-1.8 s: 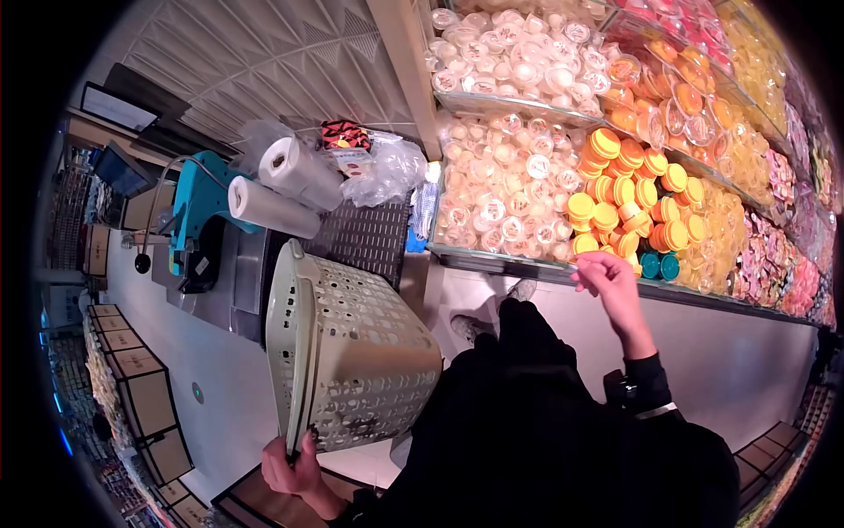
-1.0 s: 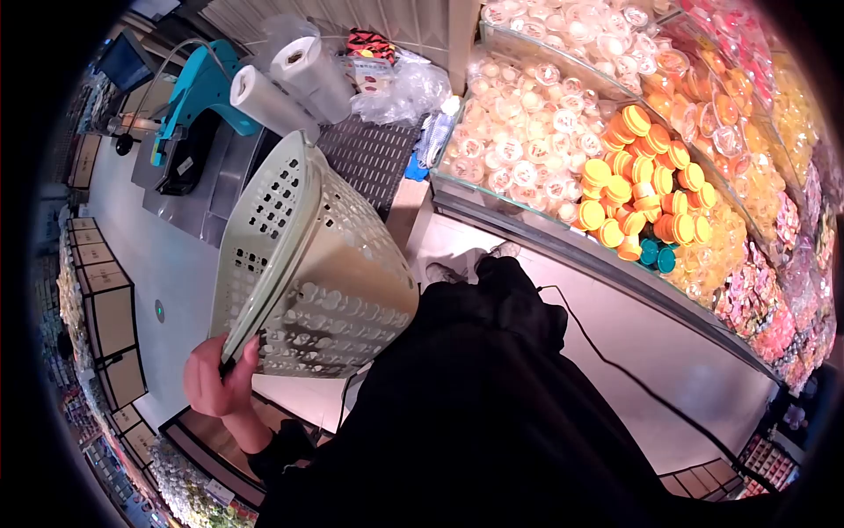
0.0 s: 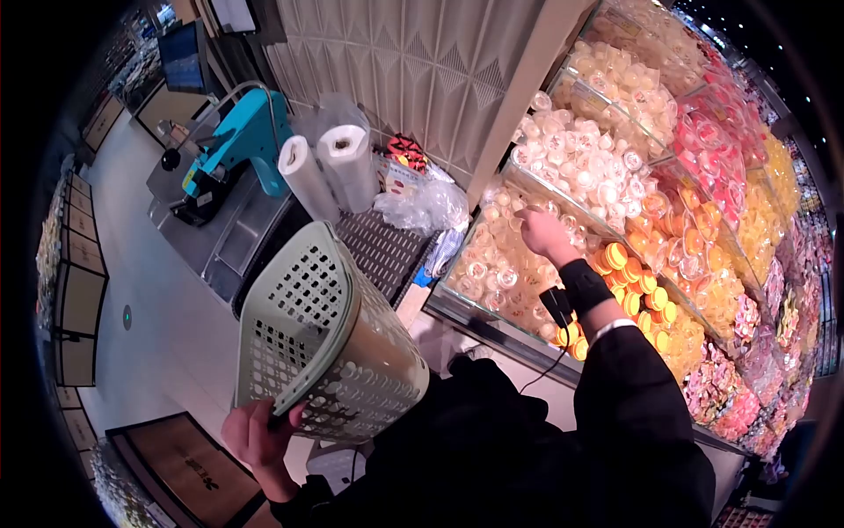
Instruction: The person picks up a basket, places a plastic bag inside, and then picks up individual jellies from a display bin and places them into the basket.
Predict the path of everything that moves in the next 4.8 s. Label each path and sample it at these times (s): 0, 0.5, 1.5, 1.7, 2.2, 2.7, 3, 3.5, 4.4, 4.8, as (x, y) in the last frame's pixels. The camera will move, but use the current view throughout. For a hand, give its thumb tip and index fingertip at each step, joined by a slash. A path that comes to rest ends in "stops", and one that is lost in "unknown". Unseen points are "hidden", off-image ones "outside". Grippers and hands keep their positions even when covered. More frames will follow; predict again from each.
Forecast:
pale green plastic basket: (330, 341) (331, 335) (347, 326) (347, 331) (344, 336) (348, 336) (348, 333) (341, 334) (353, 337) (347, 343)
left hand: (300, 399)/(266, 398) (289, 397)/(262, 391) (297, 385)/(267, 385) (299, 389)/(271, 388) (304, 398)/(272, 392) (303, 391)/(271, 388) (301, 389)/(272, 387) (300, 387)/(269, 384) (312, 403)/(284, 400) (308, 408)/(276, 405)
right hand: (526, 220)/(518, 212) (513, 204)/(520, 202) (583, 256)/(585, 248) (582, 236)/(588, 237) (579, 236)/(579, 245) (584, 230)/(589, 238) (577, 231)/(587, 227) (587, 177)/(595, 160) (521, 266)/(528, 260) (503, 266)/(515, 258)

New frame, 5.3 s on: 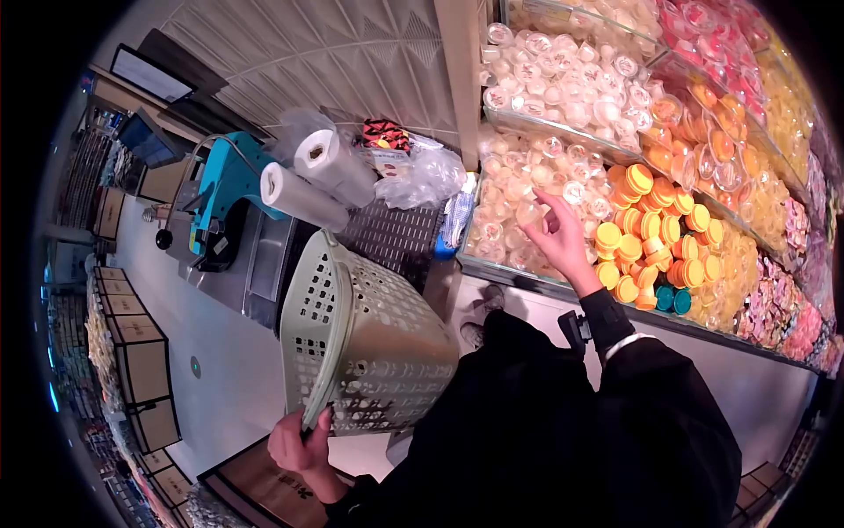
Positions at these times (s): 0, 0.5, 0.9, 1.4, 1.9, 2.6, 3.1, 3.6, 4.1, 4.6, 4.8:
pale green plastic basket: (364, 339) (365, 319) (367, 314) (358, 308) (351, 301) (353, 303) (361, 300) stops
small pale jelly cup: (530, 214) (559, 158) (529, 44) hidden hidden hidden hidden hidden hidden hidden hidden
left hand: (329, 406)/(301, 408) (325, 379)/(298, 383) (336, 378)/(307, 385) (335, 372)/(306, 379) (329, 365)/(302, 368) (319, 358)/(294, 362) (322, 356)/(296, 360) (322, 355)/(295, 359) (324, 358)/(297, 361) (324, 354)/(297, 356) (324, 353)/(297, 354)
right hand: (527, 225)/(535, 192) (557, 174)/(563, 139) (522, 42)/(540, 33) (524, 39)/(529, 30) (525, 35)/(528, 25) (526, 31)/(528, 22) (530, 19)/(534, 5) (551, 180)/(548, 171) (514, 241)/(514, 236) stops

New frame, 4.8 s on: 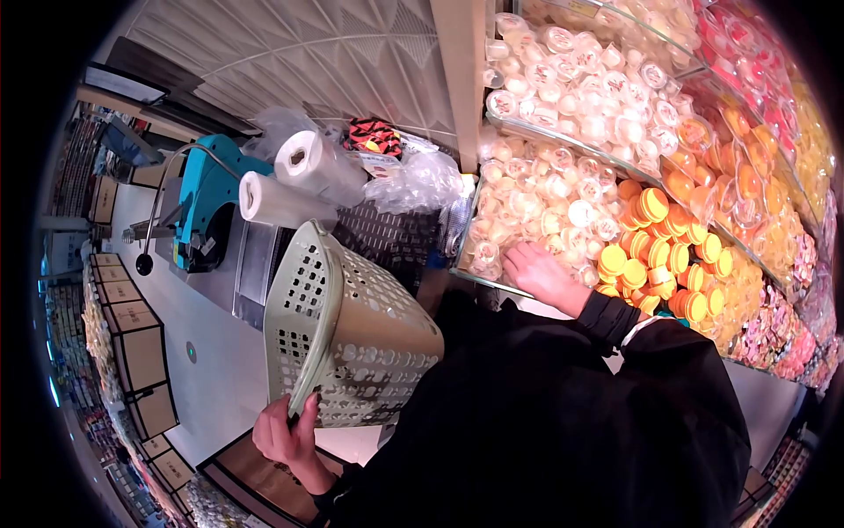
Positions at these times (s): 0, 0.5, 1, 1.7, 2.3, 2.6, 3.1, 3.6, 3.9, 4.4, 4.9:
pale green plastic basket: (348, 331) (349, 329) (345, 328) (347, 325) (336, 330) (332, 331) (329, 327) (327, 325) (337, 325) (345, 332) (344, 333)
small white jelly cup: hidden (523, 259) (550, 256) (594, 250) hidden hidden hidden hidden hidden hidden hidden
small white jelly cup: (582, 214) (582, 214) (588, 205) (600, 190) (567, 35) hidden hidden hidden hidden hidden hidden
jelly cup with peach label: hidden hidden hidden hidden hidden hidden hidden (541, 29) (595, 61) (699, 132) (730, 157)
right hand: (516, 268)/(512, 262) (530, 255)/(523, 245) (560, 190)/(575, 180) (614, 201)/(582, 192) (574, 20)/(589, 38) (546, 11)/(544, 20) (523, 40)/(526, 24) (524, 34)/(534, 6) (572, 71)/(563, 14) (742, 181)/(659, 83) (784, 210)/(672, 97)

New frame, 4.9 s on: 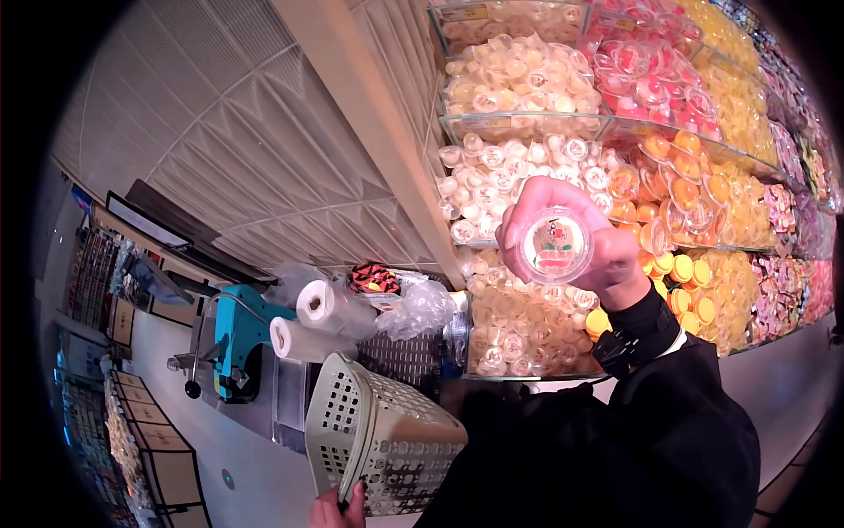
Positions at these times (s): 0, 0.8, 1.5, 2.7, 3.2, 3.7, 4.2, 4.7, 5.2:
pale green plastic basket: (378, 437) (381, 434) (380, 430) (389, 437) (387, 470) (455, 494) (417, 486) (419, 491) (392, 469)
jelly cup with peach label: (554, 246) (544, 276) hidden hidden hidden hidden hidden hidden hidden
left hand: (355, 487)/(337, 493) (356, 480)/(333, 484) (358, 482)/(336, 488) (360, 489)/(341, 494) outside/(415, 513) (353, 521)/(315, 507) (320, 493)/(311, 485) (326, 496)/(326, 486) (313, 499)/(302, 480)
right hand: (610, 250)/(511, 227) (543, 283)/(540, 267) (587, 300)/(576, 251) (570, 355)/(570, 333) (494, 495)/(486, 464) (557, 490)/(550, 462) (510, 496)/(509, 466) (507, 489)/(522, 453) (483, 473)/(479, 440)

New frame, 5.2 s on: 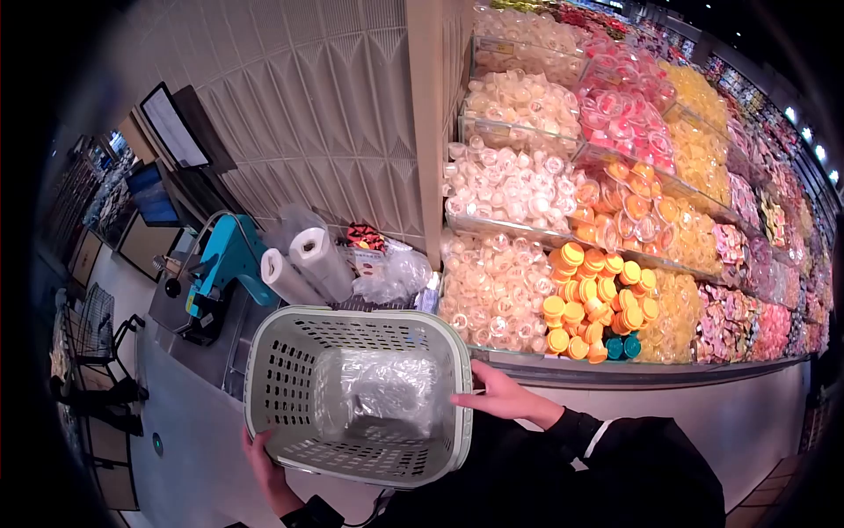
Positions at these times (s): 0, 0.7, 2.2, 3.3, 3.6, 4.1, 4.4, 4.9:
pale green plastic basket: (359, 395) (335, 406) (320, 378) (332, 355) (325, 360) (290, 371) (328, 360) (491, 269)
left hand: (264, 429)/(256, 409) (251, 459)/(241, 442) (327, 436)/(323, 435) (324, 442)/(317, 436) (319, 435)/(311, 430) (247, 471)/(243, 456) (252, 449)/(241, 422) (387, 307)/(393, 290)
right hand: (452, 396)/(449, 371) (436, 414)/(413, 408) (496, 388)/(491, 380) (489, 106)/(496, 80) (501, 93)/(500, 76) (496, 100)/(499, 76) (496, 97)/(498, 79) (496, 90)/(492, 78)

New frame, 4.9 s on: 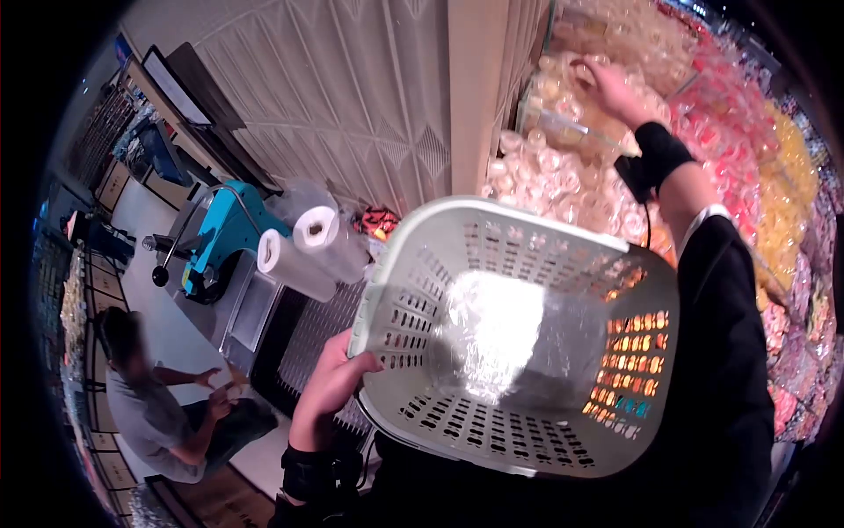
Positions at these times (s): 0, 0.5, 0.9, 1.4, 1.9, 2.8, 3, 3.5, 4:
pale green plastic basket: (514, 337) (537, 316) (546, 308) (544, 317) (554, 317) (544, 318) (543, 317) stops
handful of three pale yellow jelly cups: (582, 74) (620, 67) (553, 309) (523, 378) stops
pale yellow jelly cup: hidden hidden hidden hidden (653, 76) (467, 313) stops
pale yellow jelly cup: hidden hidden hidden hidden hidden hidden (643, 119) (510, 337) (510, 337)
left hand: (375, 361)/(389, 337) (409, 315)/(408, 298) (418, 309)/(422, 294) (418, 312)/(423, 296) (417, 314)/(423, 293) (415, 329)/(414, 304) (418, 332)/(422, 308) (419, 333)/(421, 309) (416, 334)/(414, 312)
right hand: (576, 77)/(572, 60) (612, 56)/(608, 46) (601, 258)/(568, 244) (616, 117)/(631, 91) (649, 66)/(653, 73) (637, 139)/(643, 123) (648, 125)/(643, 106) (585, 212)/(568, 193) (631, 187)/(627, 183)

